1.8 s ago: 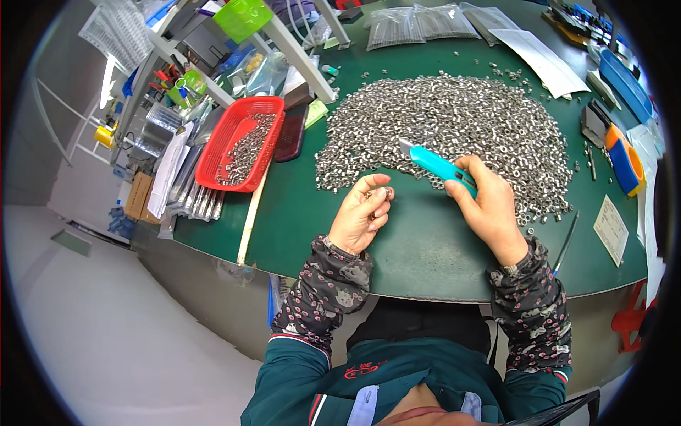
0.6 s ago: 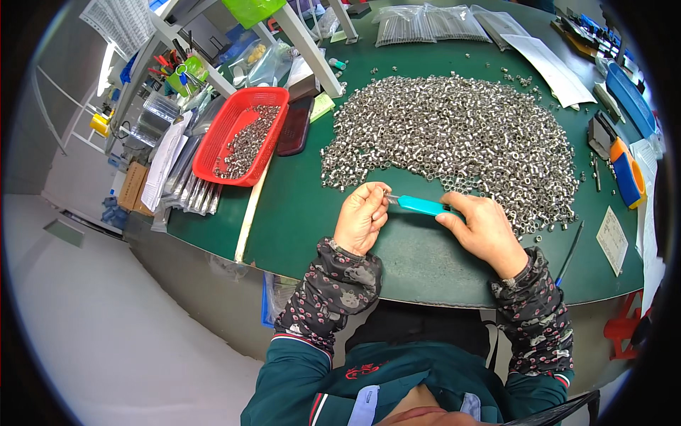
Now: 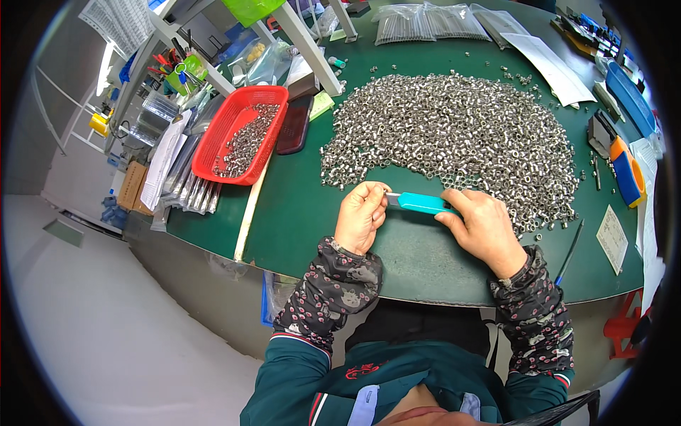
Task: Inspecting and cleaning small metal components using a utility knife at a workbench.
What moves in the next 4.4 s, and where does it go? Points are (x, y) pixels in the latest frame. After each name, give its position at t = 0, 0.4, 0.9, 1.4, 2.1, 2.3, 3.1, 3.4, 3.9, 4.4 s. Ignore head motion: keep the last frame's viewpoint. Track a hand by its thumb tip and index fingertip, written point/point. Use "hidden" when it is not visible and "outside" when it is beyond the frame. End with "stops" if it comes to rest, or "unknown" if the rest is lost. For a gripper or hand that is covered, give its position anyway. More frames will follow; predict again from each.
teal utility knife: (428, 203) (428, 204) (428, 205) (433, 207) (436, 199) (432, 203) (428, 206) (430, 205) (431, 201) (453, 229)
handful of small metal rings: (384, 194) (383, 195) (383, 198) (388, 207) (384, 194) (384, 193) (384, 196) (385, 198) (387, 196) (381, 191)
left hand: (376, 185)/(385, 190) (377, 186)/(384, 193) (377, 187)/(383, 198) (387, 197)/(387, 210) (378, 191)/(383, 190) (379, 191)/(382, 185) (379, 194)/(383, 188) (379, 195)/(386, 191) (380, 195)/(387, 195) (372, 188)/(382, 191)
right hand: (441, 216)/(453, 206) (442, 217)/(455, 206) (443, 218)/(453, 204) (454, 215)/(457, 198) (454, 211)/(460, 192) (446, 216)/(454, 201) (444, 219)/(448, 204) (445, 217)/(451, 202) (450, 212)/(455, 196) (467, 245)/(473, 229)

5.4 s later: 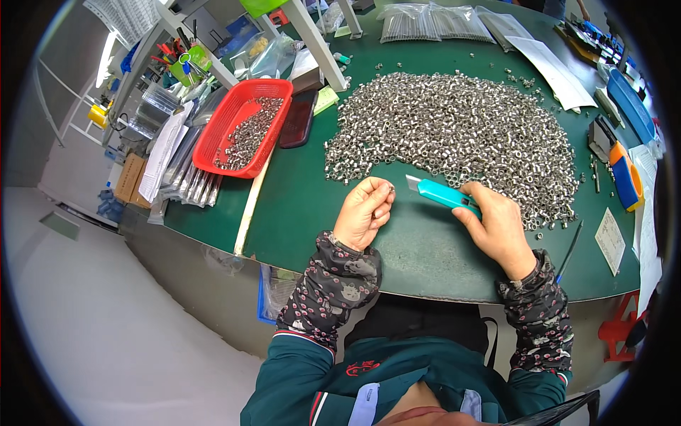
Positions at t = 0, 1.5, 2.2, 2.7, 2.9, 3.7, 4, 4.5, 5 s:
teal utility knife: (446, 196) (434, 210) (434, 210) (437, 205) (434, 209) (448, 206) (463, 207) (486, 218) (503, 226)
handful of small metal rings: (390, 187) (390, 189) (393, 194) (389, 189) (392, 189) (401, 192) (364, 197) (351, 220) (365, 232)
left hand: (384, 186)/(387, 189) (384, 187)/(393, 183) (388, 191)/(391, 192) (383, 188)/(387, 185) (384, 189)/(386, 185) (398, 190)/(401, 188) (360, 199)/(364, 197) (349, 224)/(356, 214) (367, 239)/(378, 228)
right hand: (459, 212)/(467, 194) (448, 224)/(459, 214) (447, 225)/(459, 215) (451, 220)/(461, 207) (448, 224)/(457, 215) (460, 226)/(466, 207) (471, 221)/(477, 203) (492, 230)/(501, 211) (510, 240)/(519, 216)

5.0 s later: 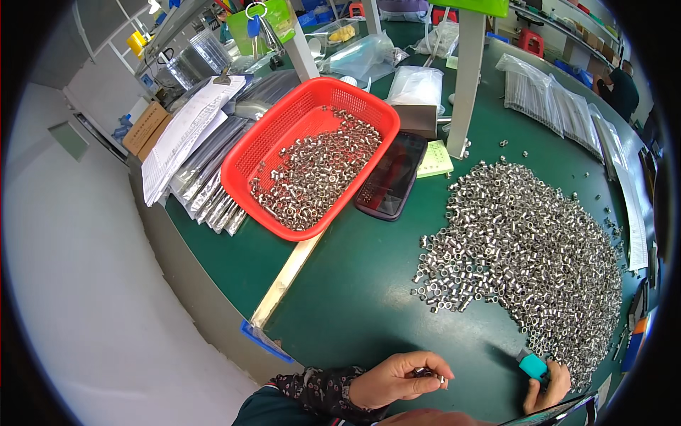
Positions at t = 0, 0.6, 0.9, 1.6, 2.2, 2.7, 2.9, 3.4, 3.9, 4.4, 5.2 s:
teal utility knife: (535, 367) (538, 365) (545, 367) (504, 377) (525, 368) (509, 368) (506, 368) (519, 361) (504, 366) (503, 366) (512, 364)
handful of small metal rings: (433, 376) (428, 380) (422, 379) (447, 321) (469, 322) (475, 327) (475, 327) (473, 330) (473, 331) (473, 333) (474, 327)
left hand: (434, 386)/(449, 376) (433, 389)/(440, 384) (425, 390)/(431, 385) (444, 321)/(456, 315) (465, 321)/(475, 313) (468, 326)/(480, 323) (468, 325)/(479, 321) (469, 326)/(476, 328) (469, 326)/(477, 330) (472, 330)/(477, 332) (466, 328)/(469, 328)
right hand: (534, 382)/(552, 365) (533, 376)/(551, 359) (542, 381)/(561, 365) (507, 387)/(525, 376) (524, 382)/(543, 371) (509, 383)/(526, 367) (509, 383)/(522, 366) (514, 381)/(527, 367) (507, 383)/(518, 370) (507, 382)/(516, 368) (515, 380)/(527, 366)

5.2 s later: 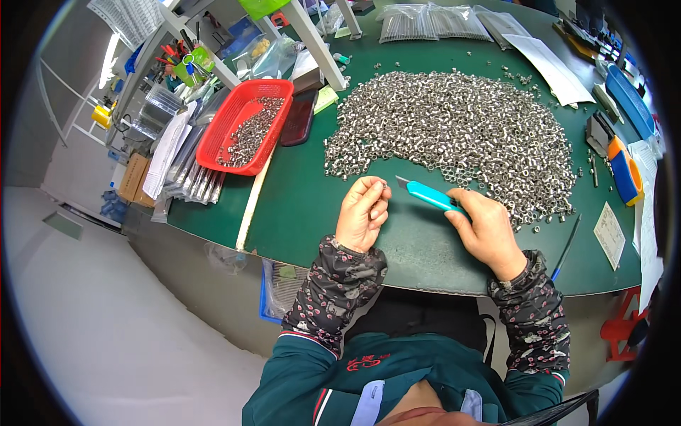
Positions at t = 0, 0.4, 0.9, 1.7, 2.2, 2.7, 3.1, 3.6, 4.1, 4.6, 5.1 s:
teal utility knife: (435, 198) (431, 202) (431, 203) (428, 208) (429, 205) (428, 208) (441, 192) (429, 208) (429, 205) (448, 189) (452, 187)
handful of small metal rings: (383, 182) (384, 185) (383, 185) (389, 191) (387, 191) (388, 190) (383, 190) (384, 191) (383, 194) (338, 168) (231, 122)
left hand: (376, 184)/(380, 184) (376, 184)/(379, 185) (376, 183)/(385, 180) (383, 187)/(390, 186) (382, 186)/(388, 185) (380, 185)/(389, 185) (376, 185)/(388, 185) (375, 184)/(390, 187) (377, 181)/(390, 194) (332, 167)/(337, 164) (230, 113)/(233, 116)
right hand: (451, 214)/(454, 196) (448, 217)/(450, 203) (447, 218)/(449, 204) (445, 221)/(446, 210) (447, 220)/(451, 205) (447, 223)/(449, 209) (459, 212)/(465, 190) (446, 224)/(450, 207) (448, 221)/(450, 202) (463, 208)/(467, 184) (466, 207)/(469, 185)

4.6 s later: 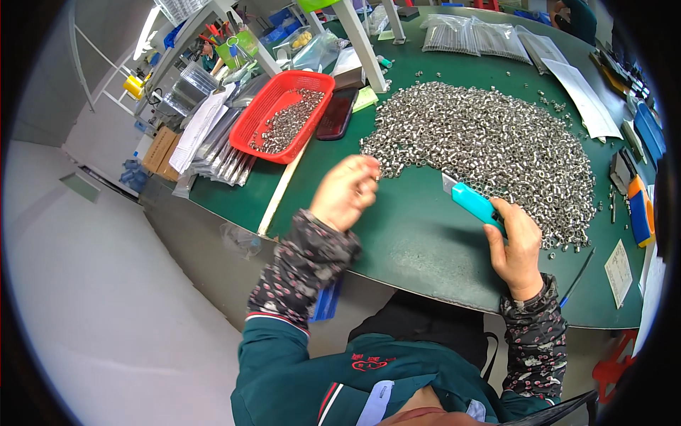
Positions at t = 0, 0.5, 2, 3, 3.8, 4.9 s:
teal utility knife: (477, 204) (481, 203) (497, 186) (469, 211) stops
handful of small metal rings: (373, 168) (269, 108) hidden hidden hidden hidden
small metal ring: hidden hidden (458, 202) (433, 183) stops
left hand: (368, 167)/(373, 165) (270, 99)/(273, 103) (451, 202)/(450, 198) (430, 182)/(434, 178) (429, 181)/(436, 179) (429, 181)/(433, 174)
right hand: (488, 225)/(495, 202) (491, 225)/(497, 204) (501, 208)/(509, 190) (480, 226)/(484, 213) (482, 228)/(487, 213) (483, 227)/(489, 210)

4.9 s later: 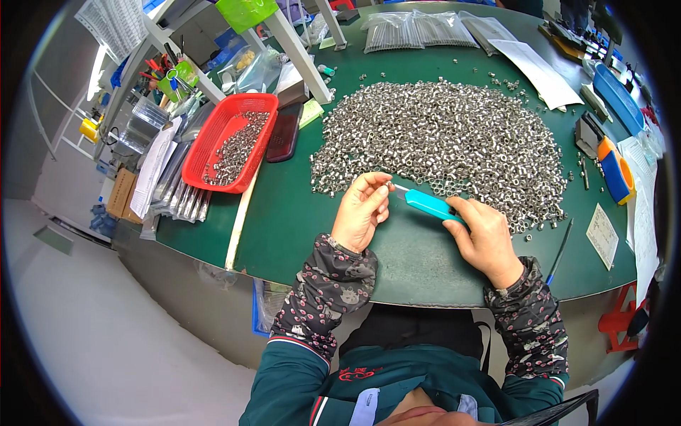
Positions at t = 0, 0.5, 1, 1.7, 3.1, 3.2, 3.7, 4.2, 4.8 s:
teal utility knife: (433, 206) (431, 208) (431, 206) (445, 188) (428, 211) stops
small metal ring: (389, 184) (390, 187) (391, 187) (391, 189) (386, 190) (388, 192) (388, 195) (389, 197) (389, 204)
left hand: (384, 187)/(388, 178) (389, 191)/(388, 182) (389, 191)/(389, 183) (387, 190)/(387, 181) (379, 184)/(388, 185) (379, 186)/(388, 187) (383, 186)/(390, 193) (383, 185)/(389, 198) (388, 188)/(385, 208)
right hand: (449, 223)/(452, 205) (446, 224)/(448, 208) (447, 227)/(451, 206) (458, 213)/(465, 192) (443, 227)/(446, 211) (443, 227)/(446, 212) (444, 228)/(448, 212) (447, 227)/(450, 209) (453, 225)/(451, 202)

